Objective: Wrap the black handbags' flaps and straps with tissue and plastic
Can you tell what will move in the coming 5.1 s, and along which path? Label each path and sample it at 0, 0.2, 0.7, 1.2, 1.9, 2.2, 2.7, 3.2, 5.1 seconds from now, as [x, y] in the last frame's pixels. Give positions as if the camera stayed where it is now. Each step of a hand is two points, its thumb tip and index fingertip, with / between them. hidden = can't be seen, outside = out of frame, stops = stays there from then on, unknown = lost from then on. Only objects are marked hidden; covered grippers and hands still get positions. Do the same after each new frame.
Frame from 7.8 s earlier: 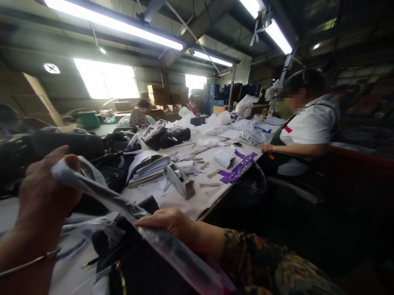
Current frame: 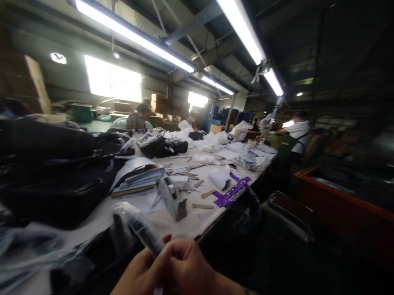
plastic-wrapped bag strap: [140, 227] [148, 247] [151, 230] [138, 232] [148, 217] [142, 221] [175, 219] [178, 220] [158, 247]
left hand: [178, 247]/[182, 259] [160, 226]/[168, 234] [144, 199]/[156, 209] [144, 206]/[151, 211] [177, 248]/[172, 252] [175, 245]/[163, 266] [138, 228]/[138, 232] [129, 250]/[123, 235] [105, 186]/[114, 192]
right hand: [157, 260]/[161, 273] outside/[157, 294] [168, 280]/[172, 286] [171, 263]/[161, 286] [152, 288]/[153, 278] [161, 287]/[154, 290] [188, 265]/[185, 271] [187, 268]/[184, 269] unknown

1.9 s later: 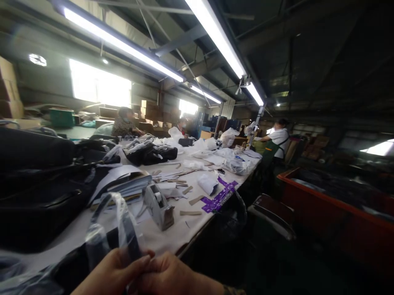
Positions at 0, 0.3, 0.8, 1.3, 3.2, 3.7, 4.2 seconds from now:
plastic-wrapped bag strap: [127, 228] [121, 233] [157, 228] [160, 229] [138, 259] [125, 236] [147, 223]
left hand: [156, 257]/[152, 263] [155, 255]/[142, 280] [116, 242]/[116, 246] [105, 268]/[100, 252] [80, 198]/[90, 204] [120, 216]/[129, 214] [104, 262]/[102, 253]
right hand: outside/[131, 294] outside [168, 274]/[166, 283] [166, 278]/[165, 280] unknown

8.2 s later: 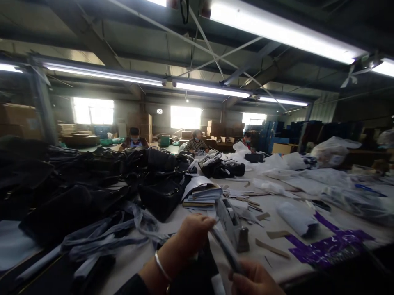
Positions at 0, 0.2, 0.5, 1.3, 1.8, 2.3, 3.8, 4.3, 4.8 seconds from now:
plastic-wrapped bag strap: [224, 244] [216, 238] [225, 232] [209, 237] [209, 245] [207, 241] [208, 234] [210, 235] [211, 241]
left hand: [207, 230]/[214, 226] [184, 204]/[186, 199] [212, 231]/[208, 223] [208, 219]/[212, 228] [216, 243]/[219, 248] [219, 243]/[221, 250] [210, 266]/[208, 269] [213, 275]/[209, 292] outside

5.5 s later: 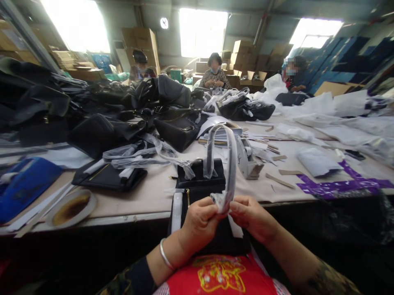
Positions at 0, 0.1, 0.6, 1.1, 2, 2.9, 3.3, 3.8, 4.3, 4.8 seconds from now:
plastic-wrapped bag strap: [230, 170] [227, 171] [215, 170] [227, 176] [227, 189] [221, 194] [208, 198] [215, 198] [216, 196] [211, 195]
left hand: [224, 212]/[228, 218] [225, 217]/[230, 224] [220, 203]/[216, 215] [222, 218]/[234, 217] [225, 226]/[231, 225] [219, 217]/[222, 222] [211, 209]/[215, 219] [215, 216]/[219, 220] [214, 202]/[215, 219] [215, 211]/[219, 213]
right hand: [228, 203]/[225, 213] [225, 203]/[227, 213] [219, 215]/[217, 222] [223, 204]/[225, 212] [228, 212]/[225, 221] [222, 209]/[219, 216] [214, 220]/[213, 223] [218, 210]/[214, 219] [211, 214]/[217, 221] [220, 202]/[223, 213]

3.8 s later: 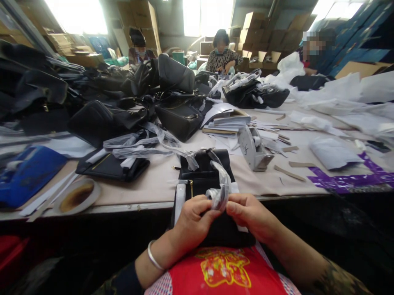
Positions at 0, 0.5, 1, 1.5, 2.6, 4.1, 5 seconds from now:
plastic-wrapped bag strap: [220, 190] [221, 188] [216, 187] [218, 182] [222, 187] [210, 190] [208, 195]
black handbag with gold zipper: [209, 203] [209, 203] [209, 203] [209, 203] [209, 201] [185, 200] [181, 205]
left hand: [220, 209]/[223, 213] [219, 195]/[219, 211] [220, 204]/[224, 206] [223, 197]/[224, 200] [226, 193]/[226, 205] [220, 207]/[214, 205] [230, 221]/[210, 205]
right hand: [224, 204]/[219, 211] [216, 206]/[221, 213] [225, 195]/[228, 206] [218, 190]/[224, 197] [235, 215]/[239, 211] [212, 198]/[219, 178] [206, 188]/[214, 181]

